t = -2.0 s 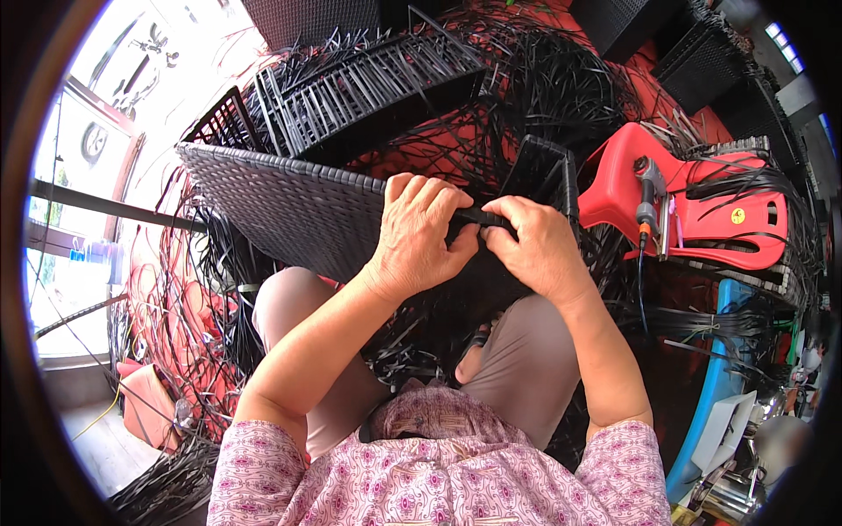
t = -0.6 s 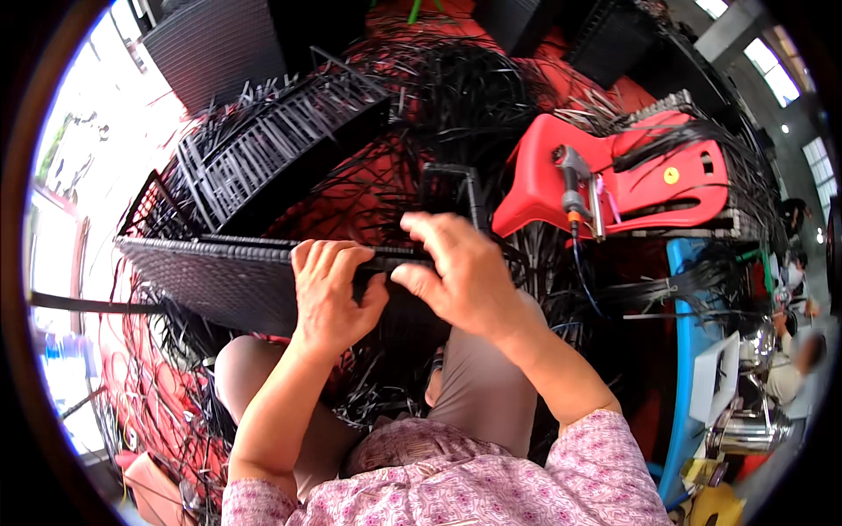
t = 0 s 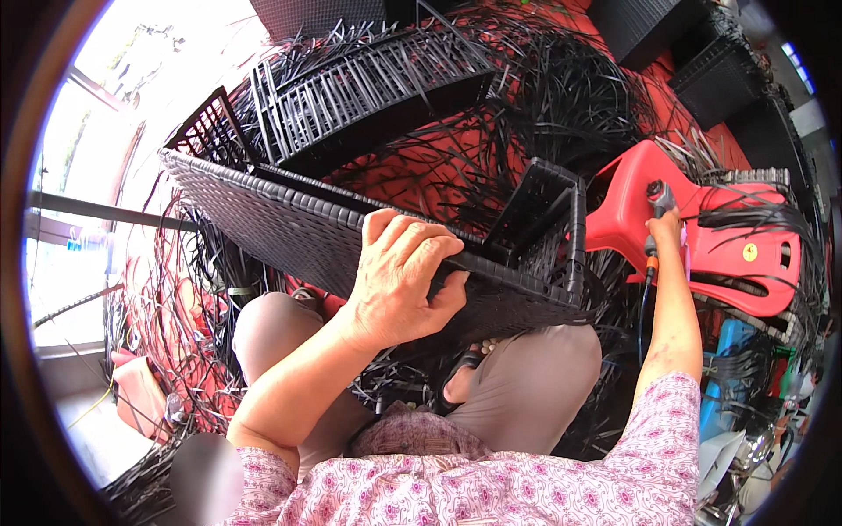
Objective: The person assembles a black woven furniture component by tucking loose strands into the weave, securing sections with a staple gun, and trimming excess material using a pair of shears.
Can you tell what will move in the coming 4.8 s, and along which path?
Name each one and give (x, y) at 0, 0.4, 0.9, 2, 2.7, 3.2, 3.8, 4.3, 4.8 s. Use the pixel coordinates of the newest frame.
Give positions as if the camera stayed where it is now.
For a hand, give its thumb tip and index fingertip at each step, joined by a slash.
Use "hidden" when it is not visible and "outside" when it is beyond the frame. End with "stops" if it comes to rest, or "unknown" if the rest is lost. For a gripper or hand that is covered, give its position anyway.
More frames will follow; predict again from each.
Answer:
black woven furniture panel: (349, 250) (348, 258) (337, 263) (330, 254) (325, 256) (323, 259) (329, 278) (319, 295) (315, 298)
grey pneumatic staple gun: (660, 210) (690, 244) (536, 382) (505, 362) (512, 350) (678, 291) (650, 217) (646, 268) (646, 268)
left hand: (451, 275)/(457, 246) (460, 255)/(467, 228) (462, 255)/(464, 230) (467, 258)/(467, 235) (454, 241)/(466, 204) (449, 265)/(458, 232) (429, 303)/(437, 261) (423, 319)/(427, 293) (436, 326)/(425, 304)
right hand: (650, 221)/(672, 210) (676, 257)/(700, 232) (570, 398)/(560, 371) (557, 375)/(539, 342) (565, 376)/(544, 344) (665, 310)/(673, 293) (644, 235)/(665, 214) (641, 190)/(642, 174) (461, 337)/(454, 298)

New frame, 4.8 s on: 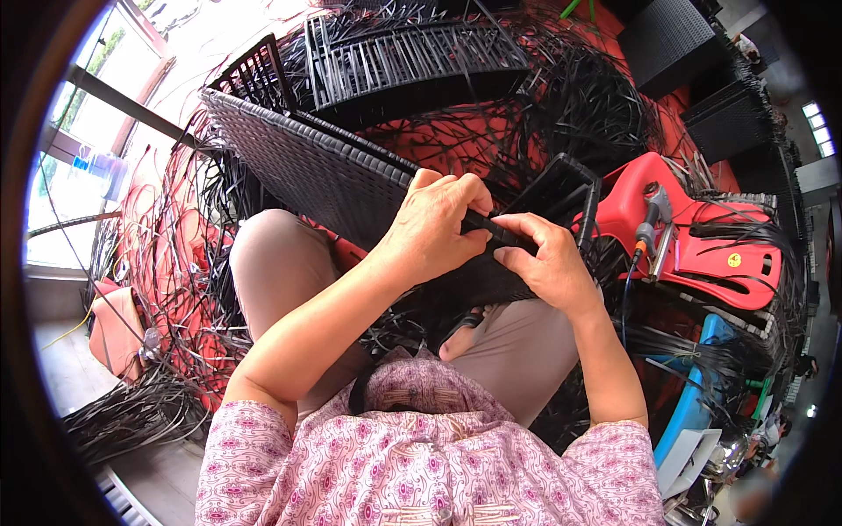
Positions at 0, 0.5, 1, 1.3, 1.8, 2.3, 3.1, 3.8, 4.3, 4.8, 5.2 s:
black woven furniture panel: (375, 197) (365, 199) (373, 168) (390, 164) (406, 175) (423, 166) (422, 194) (423, 195) (406, 186) (415, 161) (390, 192)
left hand: (481, 238)/(480, 211) (471, 213)/(490, 192) (485, 162)/(515, 143) (502, 121)/(515, 98) (373, 261)/(385, 268) (354, 244)/(379, 247) (351, 244)/(375, 237) (348, 243)/(373, 233) (351, 243)/(378, 233) (333, 257)/(355, 254) (308, 271)/(329, 266)
right hand: (500, 253)/(497, 220) (494, 230)/(501, 213) (556, 157)/(537, 163) (534, 159)/(535, 160) (540, 142)/(543, 138) (557, 163)/(562, 144) (622, 177)/(615, 162) (620, 246)/(624, 245) (522, 169)/(531, 155) (536, 114)/(543, 118) (539, 135)/(536, 145)

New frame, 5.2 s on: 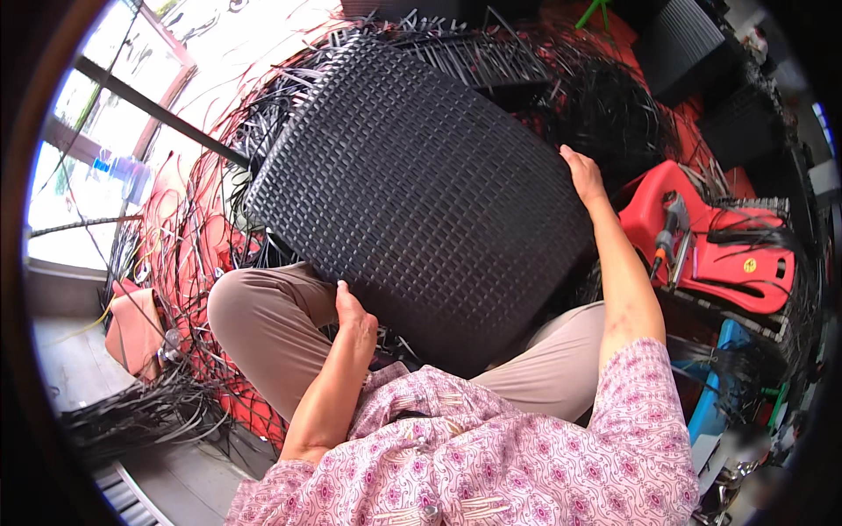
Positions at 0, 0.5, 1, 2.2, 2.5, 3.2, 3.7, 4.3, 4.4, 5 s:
black woven furniture panel: (421, 204) (434, 194) (447, 178) (493, 176) (533, 167) (572, 179) (570, 186) (572, 190) (579, 189) (531, 215)
black plastic rattan strand: hidden hidden hidden hidden (474, 280) (536, 274) (514, 267) (533, 260) (545, 265) (544, 226)
left hand: (338, 279)/(359, 275) (378, 241)/(402, 259) (408, 219)/(419, 248) (344, 117)/(417, 106) (439, 144)/(499, 147) (524, 268)/(515, 284) (460, 253)/(461, 254) (486, 234)/(491, 233) (501, 231)/(504, 234) (480, 199)/(459, 202)
right hand: (563, 148)/(560, 158) (545, 204)/(539, 206) (554, 287)/(531, 293) (585, 293)/(575, 315) (599, 271)/(599, 273) (629, 277)/(629, 273) (631, 277)/(628, 275) (651, 273)/(651, 265) (657, 275)/(650, 267) (567, 310)/(538, 300)

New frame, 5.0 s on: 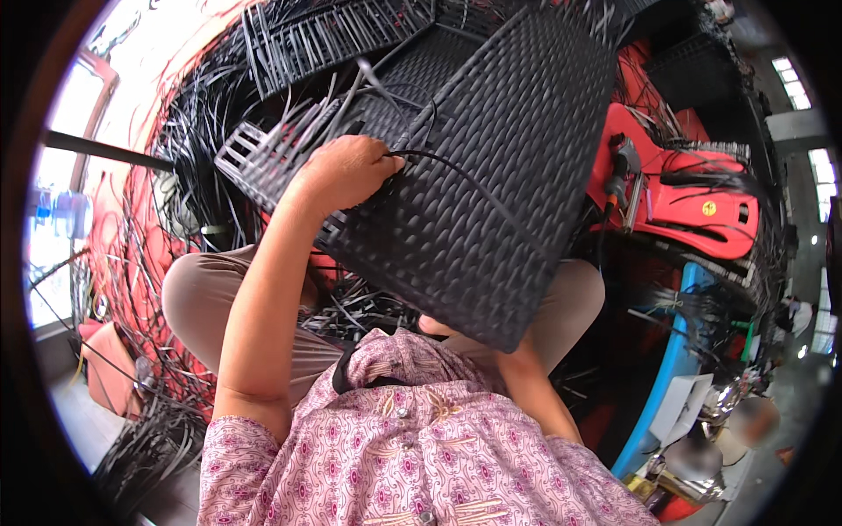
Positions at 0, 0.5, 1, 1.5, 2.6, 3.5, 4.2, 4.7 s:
black woven furniture panel: (460, 171) (426, 193) (465, 225) (452, 239) stops
black plastic rattan strand: (474, 184) (427, 236) (456, 243) (445, 208) (344, 288) (429, 278) (696, 395) (567, 350)
left hand: (398, 163)/(377, 169) (373, 191)/(350, 181) (381, 243)/(360, 248) (363, 263)/(349, 254) (191, 246)/(183, 235) (333, 252)/(329, 250) (640, 333)/(613, 317) (545, 315)/(541, 304)
right hand: (512, 268)/(480, 259) (447, 286)/(415, 275) (548, 342)/(527, 332) (628, 317)/(635, 269) (484, 334)/(466, 316) (545, 341)/(541, 266) (770, 331)/(804, 279) (601, 332)/(608, 314)

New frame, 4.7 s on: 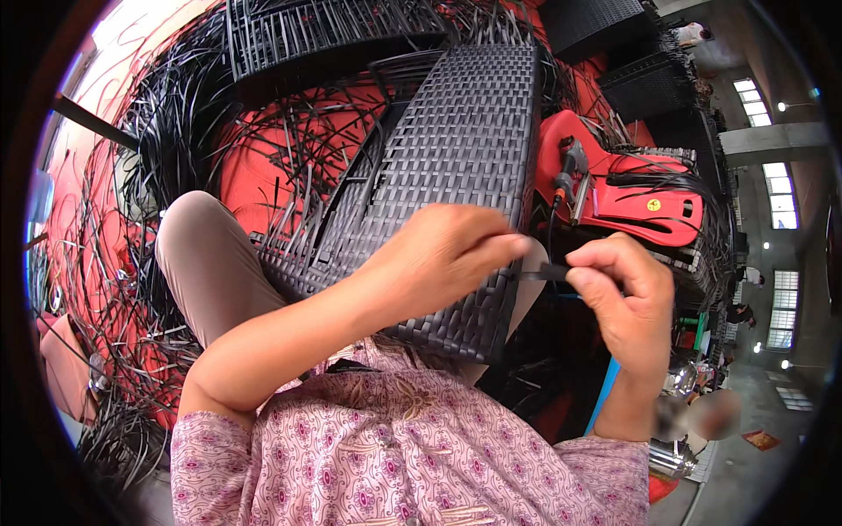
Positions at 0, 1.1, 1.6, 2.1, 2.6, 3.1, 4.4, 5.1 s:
black woven furniture panel: (434, 191) (405, 204) (407, 202) stops
black plastic rattan strand: (550, 272) (509, 277) (504, 275) (515, 274) (523, 279) (506, 277) (499, 273) (512, 271)
left hand: (519, 264)/(512, 259) (463, 342)/(481, 307) (468, 335)/(480, 296) (503, 339)/(488, 282) (501, 338)/(487, 280) (497, 340)/(486, 280) (496, 342)/(485, 284) (485, 344)/(481, 288)
right hand: (570, 276)/(574, 260) (521, 269)/(521, 263) (513, 267)/(517, 264) (525, 276)/(529, 264) (524, 287)/(520, 274) (519, 277)/(515, 268) (512, 276)/(506, 263) (522, 276)/(517, 261)

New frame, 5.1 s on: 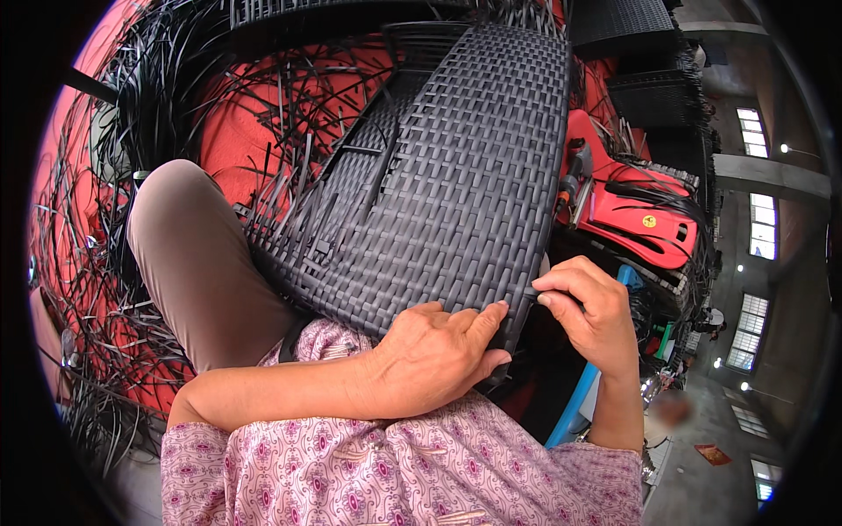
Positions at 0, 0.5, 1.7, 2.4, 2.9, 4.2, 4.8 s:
left hand: (497, 362)/(500, 305) (480, 316)/(488, 274) (486, 341)/(489, 296) (488, 334)/(475, 295) (482, 335)/(470, 292) (471, 329)/(460, 285) (475, 324)/(451, 297)
right hand: (543, 297)/(542, 284) (538, 293)/(539, 285) (544, 305)/(558, 284) (545, 303)/(552, 291) (539, 298)/(545, 284) (554, 307)/(560, 296) (540, 306)/(550, 293)

